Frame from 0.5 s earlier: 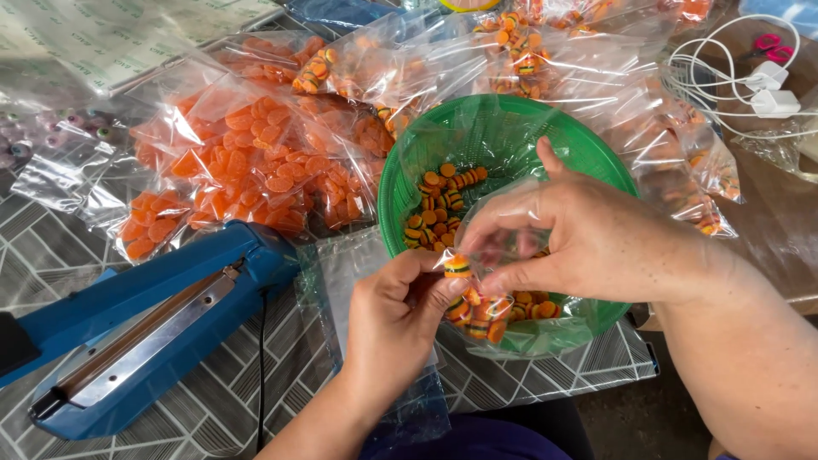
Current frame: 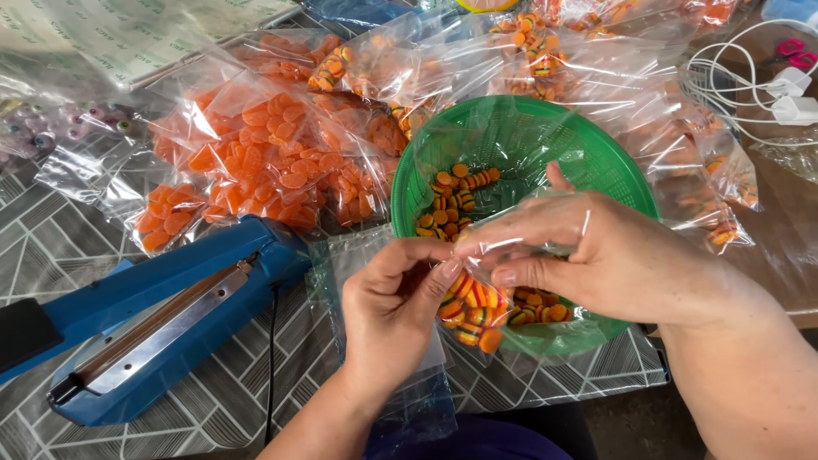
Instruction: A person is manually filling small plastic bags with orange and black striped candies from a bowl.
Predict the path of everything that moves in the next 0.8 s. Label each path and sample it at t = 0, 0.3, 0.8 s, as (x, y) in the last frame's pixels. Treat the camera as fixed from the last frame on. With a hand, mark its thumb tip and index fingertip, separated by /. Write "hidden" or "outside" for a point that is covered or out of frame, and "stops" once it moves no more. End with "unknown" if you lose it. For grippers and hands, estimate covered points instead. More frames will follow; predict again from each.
small clear plastic bag of striped candies: (483, 294) (488, 302) (503, 279)
single orange striped candy: (463, 239) (506, 211) (598, 152)
left hand: (456, 267)/(453, 257) (477, 282)/(447, 268) (494, 337)/(504, 289)
right hand: (493, 280)/(459, 251) (490, 285)/(466, 280) (602, 187)/(611, 163)

